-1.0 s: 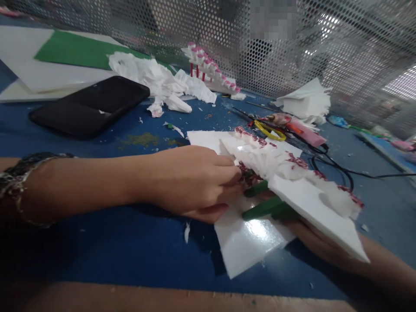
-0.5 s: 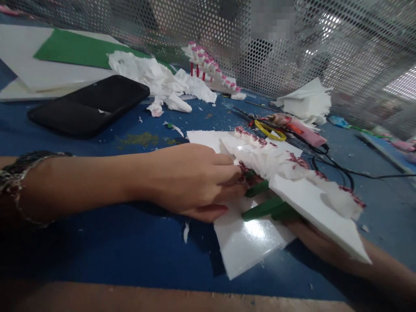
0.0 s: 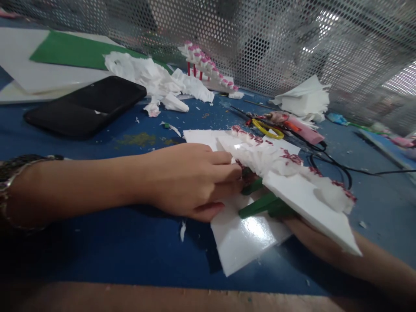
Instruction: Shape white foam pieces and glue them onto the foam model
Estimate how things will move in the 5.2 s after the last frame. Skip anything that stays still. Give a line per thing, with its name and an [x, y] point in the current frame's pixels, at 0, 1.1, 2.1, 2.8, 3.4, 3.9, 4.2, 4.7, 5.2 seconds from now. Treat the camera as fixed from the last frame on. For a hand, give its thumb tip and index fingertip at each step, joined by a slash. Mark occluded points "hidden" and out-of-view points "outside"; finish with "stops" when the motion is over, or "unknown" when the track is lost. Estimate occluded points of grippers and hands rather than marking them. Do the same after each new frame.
white foam model with green pillars: [272, 188] [257, 186] [262, 186] [264, 189] [270, 154] [251, 171] [246, 164] stops
left hand: [221, 205]/[230, 194] [217, 199]/[232, 181] [219, 197]/[236, 186] [230, 177]/[234, 139] [222, 135]/[211, 95] [218, 173]/[215, 125] [224, 184]/[211, 139] [229, 184]/[209, 145] [234, 184]/[210, 149]
right hand: [270, 216]/[255, 185] [282, 209]/[251, 204] [276, 210]/[246, 196] [302, 220]/[283, 212] [317, 163]/[310, 163] [290, 171]/[283, 167] [345, 155]/[323, 151] [275, 191]/[255, 172] [261, 178]/[252, 172]

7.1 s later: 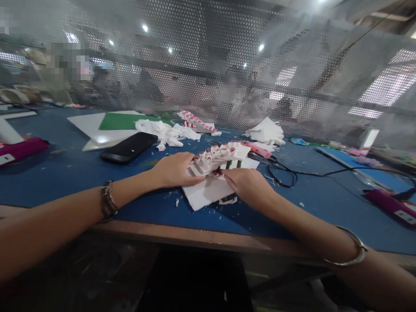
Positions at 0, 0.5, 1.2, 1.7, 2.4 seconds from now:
right hand: [227, 176]/[225, 180] [227, 180]/[221, 179] [232, 180]/[224, 180] [233, 179]/[225, 179] [256, 145]/[258, 153]

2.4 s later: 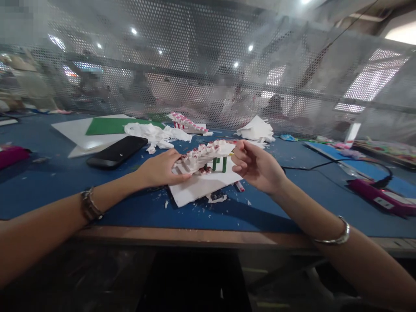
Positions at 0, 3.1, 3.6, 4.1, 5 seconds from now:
white foam model with green pillars: [205, 166] [198, 169] [219, 147] [233, 126] [218, 135]
left hand: [191, 175]/[184, 162] [183, 155]/[182, 159] [144, 149]/[128, 136] [125, 122]/[99, 111] [175, 132]/[178, 138]
right hand: [241, 143]/[243, 151] [223, 170]/[218, 158] [234, 154]/[234, 147] [242, 142]/[243, 141] [234, 142]/[236, 134]

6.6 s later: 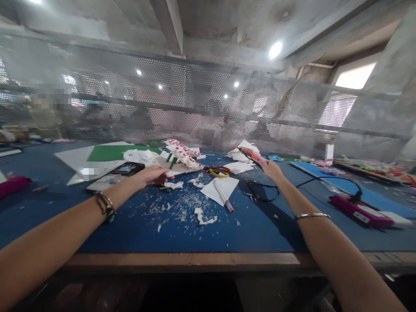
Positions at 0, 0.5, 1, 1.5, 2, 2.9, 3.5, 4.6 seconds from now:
white foam model with green pillars: [179, 159] [178, 157] [183, 161] [184, 168] stops
pink glue gun: [266, 172] [279, 173] [276, 175] [270, 178] stops
torn white foam strip: [197, 181] [197, 181] [197, 181] [197, 181] [200, 183] [203, 167] [158, 151] hidden
left hand: [173, 172]/[171, 174] [171, 168]/[172, 171] [178, 177]/[177, 179] [177, 183]/[171, 186] [197, 187]/[196, 186] [188, 171]/[191, 169] [156, 149]/[155, 149] [156, 168]/[154, 172]

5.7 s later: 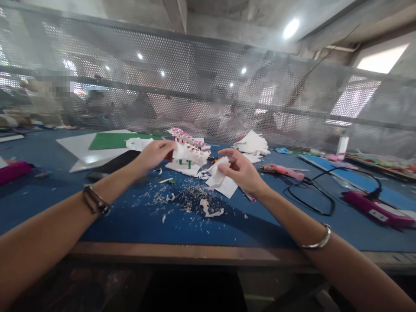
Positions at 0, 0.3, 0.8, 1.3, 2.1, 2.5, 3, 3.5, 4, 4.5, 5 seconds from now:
pink and white craft knife: [248, 195] [248, 195] [248, 195] [248, 195] [248, 195] [248, 195] [248, 195] [246, 189] [263, 191] [267, 196] [271, 203]
thin white foam sheet: [225, 185] [225, 185] [225, 185] [225, 185] [225, 185] [225, 185] [225, 185] [225, 185] [225, 185] [220, 178] [228, 153]
crumpled translucent white piece: [218, 172] [208, 180] [208, 190] [212, 190] [218, 192] [213, 193] [201, 168] [166, 137] [167, 151] hidden hidden
left hand: [177, 148]/[175, 157] [187, 163]/[188, 147] [204, 187]/[211, 178] [206, 185]/[212, 172] [201, 168]/[202, 155] [205, 181]/[203, 183] [189, 161]/[184, 164] [157, 144]/[159, 134] [168, 159]/[169, 145] [182, 162]/[186, 148] [211, 212]/[225, 213]
right hand: [218, 168]/[217, 157] [211, 181]/[214, 168] [207, 185]/[221, 187] [211, 185]/[217, 186] [214, 183]/[215, 181] [213, 184]/[210, 174] [224, 170]/[222, 165] [238, 184]/[234, 178] [256, 185]/[252, 184] [224, 182]/[225, 184] [246, 149]/[246, 158]

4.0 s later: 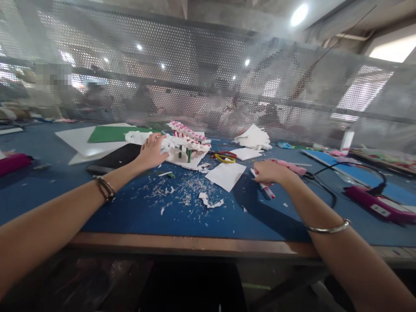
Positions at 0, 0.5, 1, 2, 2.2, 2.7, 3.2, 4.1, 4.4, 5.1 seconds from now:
pink and white craft knife: [263, 185] [267, 190] [271, 197] stops
thin white foam sheet: [226, 176] [219, 171] [230, 145] [211, 158] [208, 176] [216, 192] [220, 190] [216, 183] stops
left hand: [167, 152]/[168, 138] [181, 155]/[185, 141] [209, 205]/[223, 207] [194, 159]/[202, 146] [204, 190]/[215, 167] [196, 193]/[206, 192] [200, 189]/[202, 194] [200, 189]/[201, 191] [203, 207]/[206, 206] [206, 199]/[200, 202]
right hand: [256, 179]/[253, 179] [224, 176]/[224, 178] [247, 141]/[247, 151] [231, 164]/[219, 154] [224, 176]/[217, 180] [233, 205]/[226, 204] [243, 196]/[238, 195] [225, 189]/[221, 184] [209, 210]/[217, 209] [205, 203]/[207, 209]

